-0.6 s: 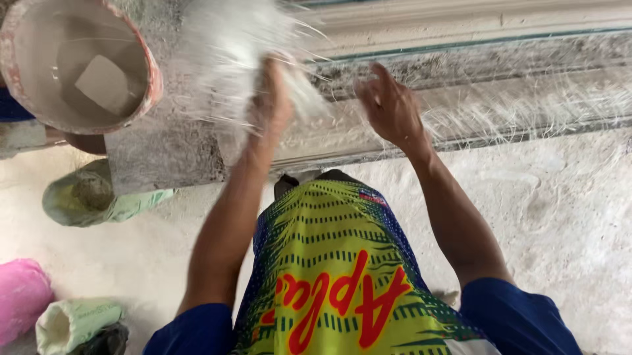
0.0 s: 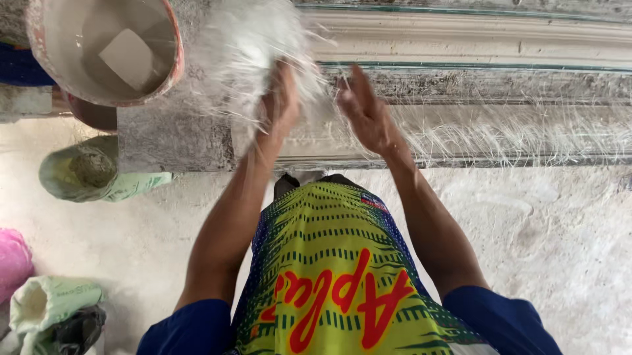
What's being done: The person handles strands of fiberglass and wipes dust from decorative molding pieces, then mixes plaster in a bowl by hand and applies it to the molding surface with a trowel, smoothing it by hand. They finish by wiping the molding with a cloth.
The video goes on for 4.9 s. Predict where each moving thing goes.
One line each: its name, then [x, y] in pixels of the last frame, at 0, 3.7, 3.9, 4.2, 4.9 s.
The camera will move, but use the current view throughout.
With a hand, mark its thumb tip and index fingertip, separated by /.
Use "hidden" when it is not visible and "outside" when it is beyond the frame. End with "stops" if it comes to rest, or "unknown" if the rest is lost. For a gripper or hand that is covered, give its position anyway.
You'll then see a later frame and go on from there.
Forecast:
bundle of white fiberglass strands: [252, 51] [156, 73] [69, 127] outside outside
left hand: [271, 59]/[280, 48] [164, 33]/[145, 20] [22, 108]/[26, 86] outside outside
right hand: [354, 100]/[352, 75] [183, 43]/[197, 66] [168, 60]/[179, 71] [266, 102]/[260, 73] [105, 196]/[102, 176]

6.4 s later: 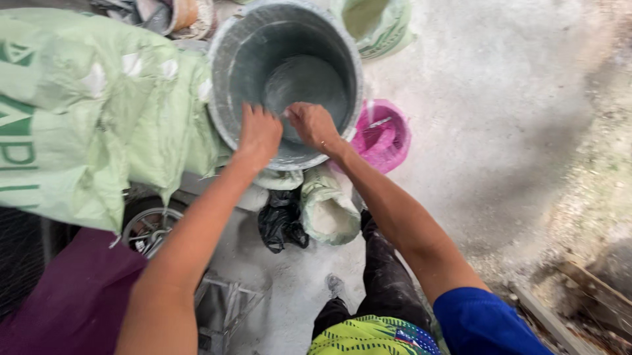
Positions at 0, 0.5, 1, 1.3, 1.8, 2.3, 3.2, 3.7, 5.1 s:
left hand: [270, 132]/[269, 126] [322, 312]/[317, 296] [335, 347]/[337, 327] outside outside outside outside outside outside
right hand: [280, 108]/[283, 103] [376, 177]/[388, 190] outside outside outside outside outside outside outside

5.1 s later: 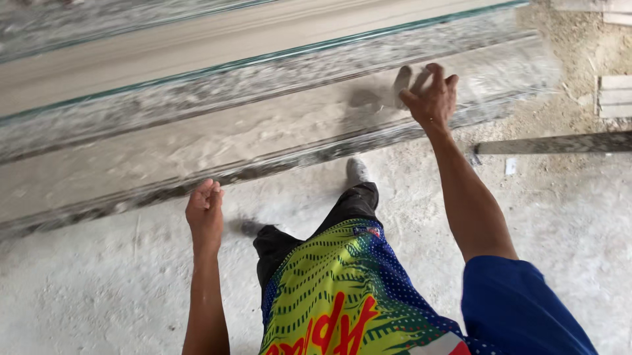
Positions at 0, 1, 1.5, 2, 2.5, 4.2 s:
small plaster-coated scoop cup: [413, 86] [502, 34] [73, 89] outside outside outside
left hand: [217, 189]/[212, 181] [241, 161]/[233, 158] [41, 234]/[43, 229] outside outside outside
right hand: [407, 93]/[434, 66] [478, 58]/[509, 22] [119, 112]/[96, 76] outside outside outside

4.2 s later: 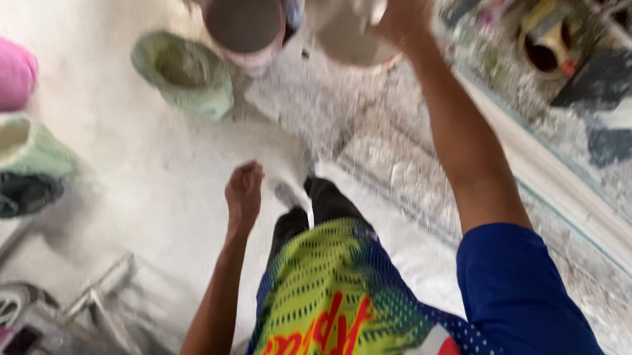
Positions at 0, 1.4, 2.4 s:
small plaster-coated scoop cup: [367, 12] [429, 159] outside
left hand: [258, 170]/[256, 165] [299, 237]/[296, 230] [476, 324]/[470, 316]
right hand: [366, 38]/outside [423, 167]/[456, 152] outside

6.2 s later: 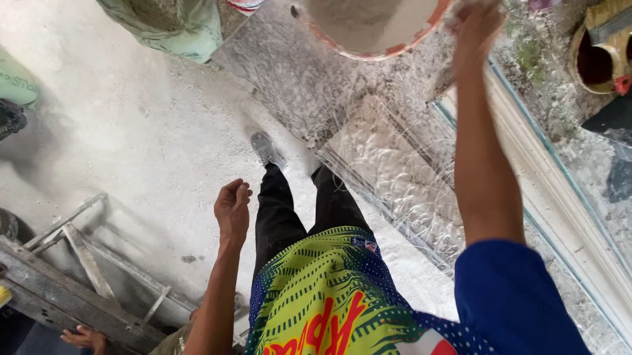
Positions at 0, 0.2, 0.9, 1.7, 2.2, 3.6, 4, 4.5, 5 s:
left hand: [244, 186]/[243, 182] [259, 187]/[258, 182] [277, 235]/[273, 227] [396, 315]/[391, 307] outside outside outside outside [425, 343]/[419, 331]
right hand: outside [366, 140]/[370, 104] [328, 157]/[322, 125] [481, 296]/[481, 278] outside/[549, 346] outside outside outside [579, 329]/[582, 335]

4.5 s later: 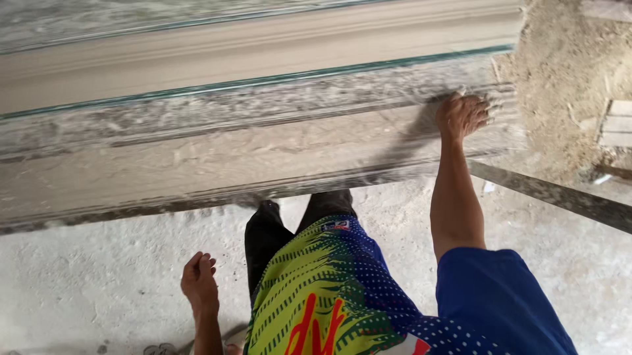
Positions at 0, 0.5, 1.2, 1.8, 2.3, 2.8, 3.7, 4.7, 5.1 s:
left hand: [205, 257]/[202, 251] [97, 286]/[99, 279] outside outside outside outside outside [83, 307]/[85, 301] [190, 256]/[185, 251]
right hand: [459, 89]/[487, 94] [233, 113]/[266, 110] outside outside outside outside outside [214, 169]/[234, 135] [371, 146]/[397, 113]

